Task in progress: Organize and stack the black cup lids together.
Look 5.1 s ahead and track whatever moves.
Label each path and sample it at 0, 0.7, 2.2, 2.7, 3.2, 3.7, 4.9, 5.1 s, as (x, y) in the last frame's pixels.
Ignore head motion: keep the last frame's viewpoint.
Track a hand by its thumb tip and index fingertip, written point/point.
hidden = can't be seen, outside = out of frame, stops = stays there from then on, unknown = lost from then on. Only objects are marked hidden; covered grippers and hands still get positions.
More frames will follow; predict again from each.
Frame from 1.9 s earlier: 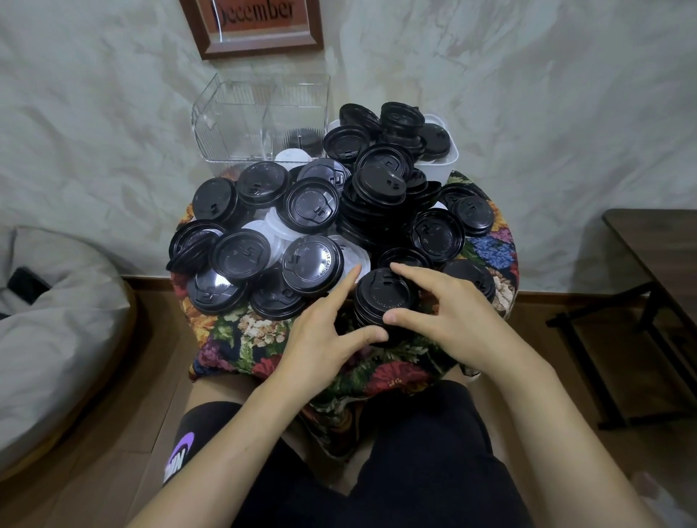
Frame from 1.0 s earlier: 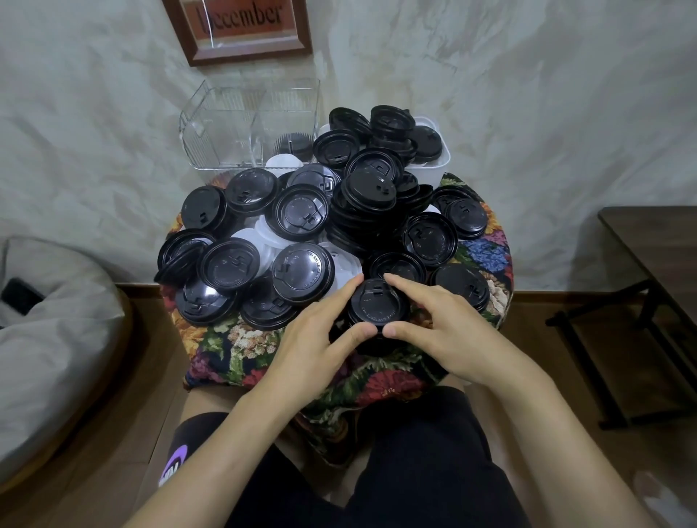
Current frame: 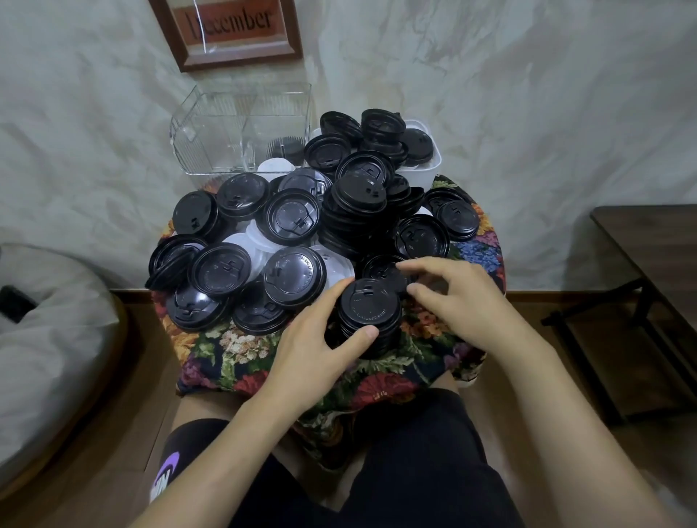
tall stack of black cup lids: (369, 316) (368, 315) (358, 325) stops
small bunch of black cup lids: (387, 272) (407, 266) (347, 238) (340, 242) (338, 258) (339, 263) (380, 283) (380, 282)
small bunch of black cup lids: (294, 275) (294, 275) (294, 275) (294, 275) (294, 275) (294, 275) (302, 259) (309, 280)
left hand: (374, 329)/(356, 275) (373, 325)/(355, 275) (364, 273)/(327, 208) (328, 246)/(320, 205) (312, 250)/(329, 220) (305, 247)/(335, 221) (311, 272)/(303, 223) (299, 270)/(295, 236)
right hand: (408, 284)/(393, 261) (433, 262)/(421, 266) (366, 260)/(368, 257) (351, 254)/(358, 276) (344, 264)/(354, 283) (347, 264)/(360, 283) (414, 266)/(405, 264) (406, 261)/(400, 264)

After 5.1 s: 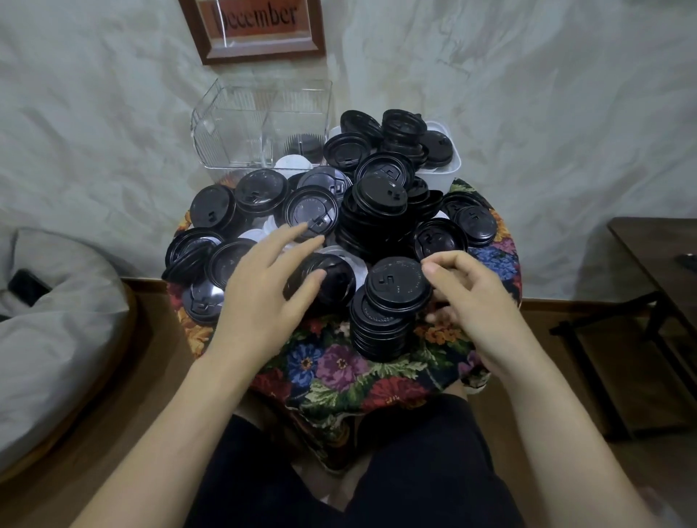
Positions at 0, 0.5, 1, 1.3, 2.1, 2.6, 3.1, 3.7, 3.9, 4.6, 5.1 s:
tall stack of black cup lids: (380, 329) (379, 328) (379, 329) (380, 328) (382, 327) (384, 326) (387, 324) (397, 314) (397, 312) (389, 323) (386, 327)
small bunch of black cup lids: (397, 285) (389, 289) (384, 300) (385, 303) (385, 310) (386, 309) (385, 309) (391, 306) (391, 306) hidden hidden
small bunch of black cup lids: (477, 224) (477, 224) (477, 224) (477, 224) (477, 224) (477, 224) (477, 224) (474, 221) (471, 220) (393, 294) (393, 301)
small bunch of black cup lids: (326, 280) (324, 294) stops
left hand: (317, 269)/(314, 235) (385, 339)/(363, 282) (381, 342)/(354, 280) (391, 344)/(364, 278) (394, 354)/(361, 280) (392, 352)/(369, 281) (398, 339)/(382, 281) (397, 334)/(376, 281) (397, 333)/(374, 280) (404, 336)/(384, 276) (402, 337)/(384, 278)
right hand: (426, 265)/(419, 268) (407, 285)/(405, 267) (382, 329)/(384, 270) (386, 333)/(389, 270) (379, 338)/(380, 281) (391, 336)/(391, 280) (409, 320)/(400, 279) (475, 237)/(475, 210) (467, 242)/(473, 210) (394, 323)/(386, 276) (397, 324)/(382, 282)

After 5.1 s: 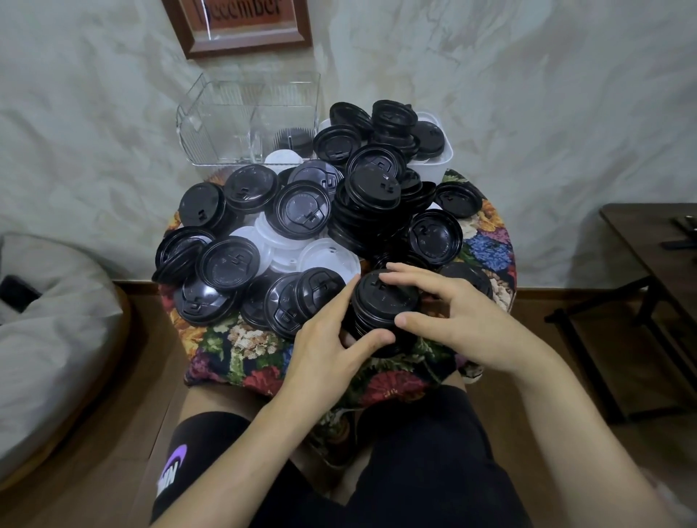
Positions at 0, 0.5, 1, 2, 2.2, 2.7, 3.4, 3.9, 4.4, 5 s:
left hand: (398, 331)/(378, 272) (396, 335)/(373, 274) (397, 341)/(379, 276) (394, 339)/(375, 279) (394, 339)/(375, 281) (391, 340)/(376, 281) (396, 345)/(382, 288) (393, 345)/(369, 272) (402, 342)/(374, 272) (401, 330)/(373, 272)
right hand: (393, 317)/(377, 276) (389, 319)/(384, 263) (393, 327)/(385, 270) (387, 319)/(375, 262) (386, 322)/(372, 264) (394, 325)/(369, 268) (386, 332)/(374, 267) (387, 333)/(383, 265) (401, 326)/(393, 269) (440, 213)/(434, 208)

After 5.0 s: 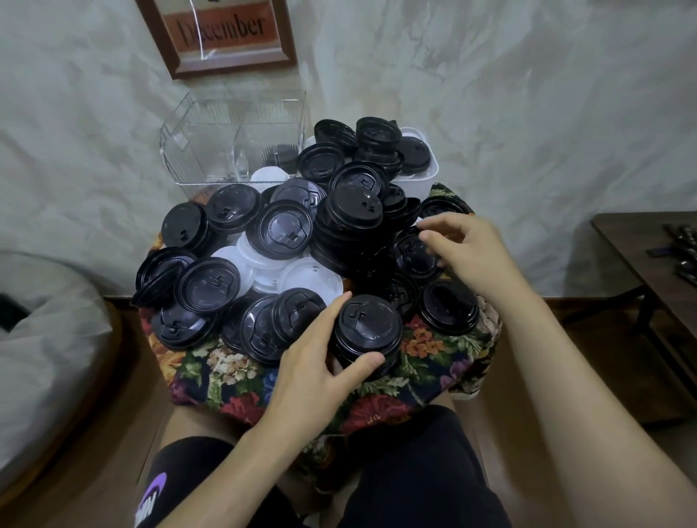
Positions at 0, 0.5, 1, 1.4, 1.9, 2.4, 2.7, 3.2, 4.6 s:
small bunch of black cup lids: (356, 207) (355, 196) (372, 304) (367, 317) stops
small bunch of black cup lids: (297, 312) (297, 312) (297, 312) (297, 312) (297, 312) (297, 312) (297, 312) (297, 312) (295, 326)
left hand: (381, 354)/(353, 293) (378, 355)/(348, 291) (383, 359)/(355, 290) (377, 358)/(340, 284) (376, 362)/(353, 293) (376, 363)/(360, 300) (375, 364)/(360, 302) (378, 364)/(358, 299) (305, 354)/(295, 310)
right hand: (422, 232)/(415, 227) (356, 217)/(361, 193) (388, 330)/(380, 298) (378, 344)/(365, 295) (366, 345)/(362, 283) (368, 347)/(356, 284) (357, 345)/(354, 285) (363, 351)/(352, 288) (367, 355)/(368, 290)

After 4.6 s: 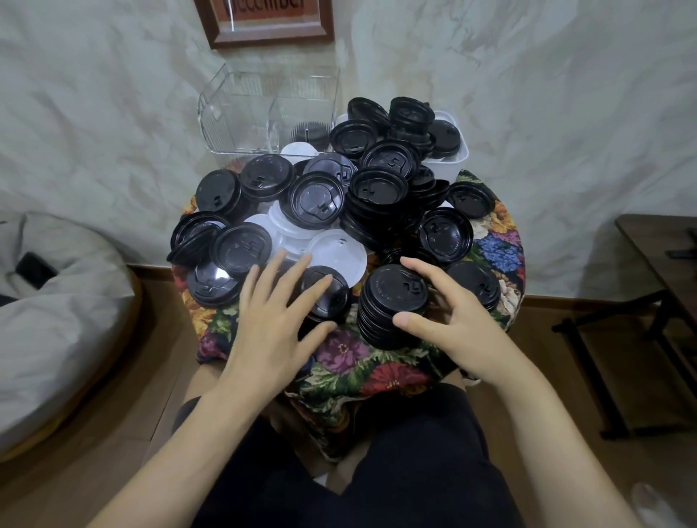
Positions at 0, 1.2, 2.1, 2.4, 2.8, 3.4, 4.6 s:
small bunch of black cup lids: (323, 292) (392, 280) (395, 286) (394, 285) stops
left hand: (331, 319)/(323, 277) (395, 303)/(387, 251) (404, 325)/(377, 259) (398, 326)/(385, 266) (395, 330)/(385, 273) (398, 333)/(388, 280) (381, 312)/(370, 271)
right hand: (393, 321)/(398, 260) (407, 309)/(403, 259) (404, 312)/(401, 256) (391, 311)/(396, 256) (389, 314)/(389, 260) (385, 313)/(395, 265) (395, 316)/(401, 262)

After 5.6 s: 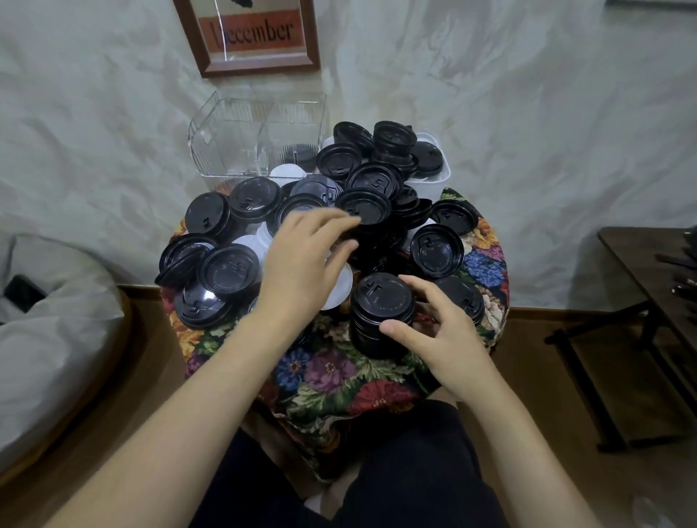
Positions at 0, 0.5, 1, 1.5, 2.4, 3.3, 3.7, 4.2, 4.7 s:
small bunch of black cup lids: (363, 208) (369, 207) (380, 223) (373, 279) (384, 293) stops
left hand: (349, 240)/(349, 221) (362, 226)/(367, 228) (344, 221)/(356, 219) (342, 258)/(359, 250) (373, 289)/(375, 264) (385, 333)/(367, 280) stops
right hand: (379, 322)/(394, 276) (381, 323)/(397, 274) (381, 324)/(395, 275) (380, 323)/(395, 275) (386, 314)/(397, 269) (380, 314)/(390, 263) (377, 317)/(386, 267) (371, 319)/(385, 258) (364, 318)/(390, 266)

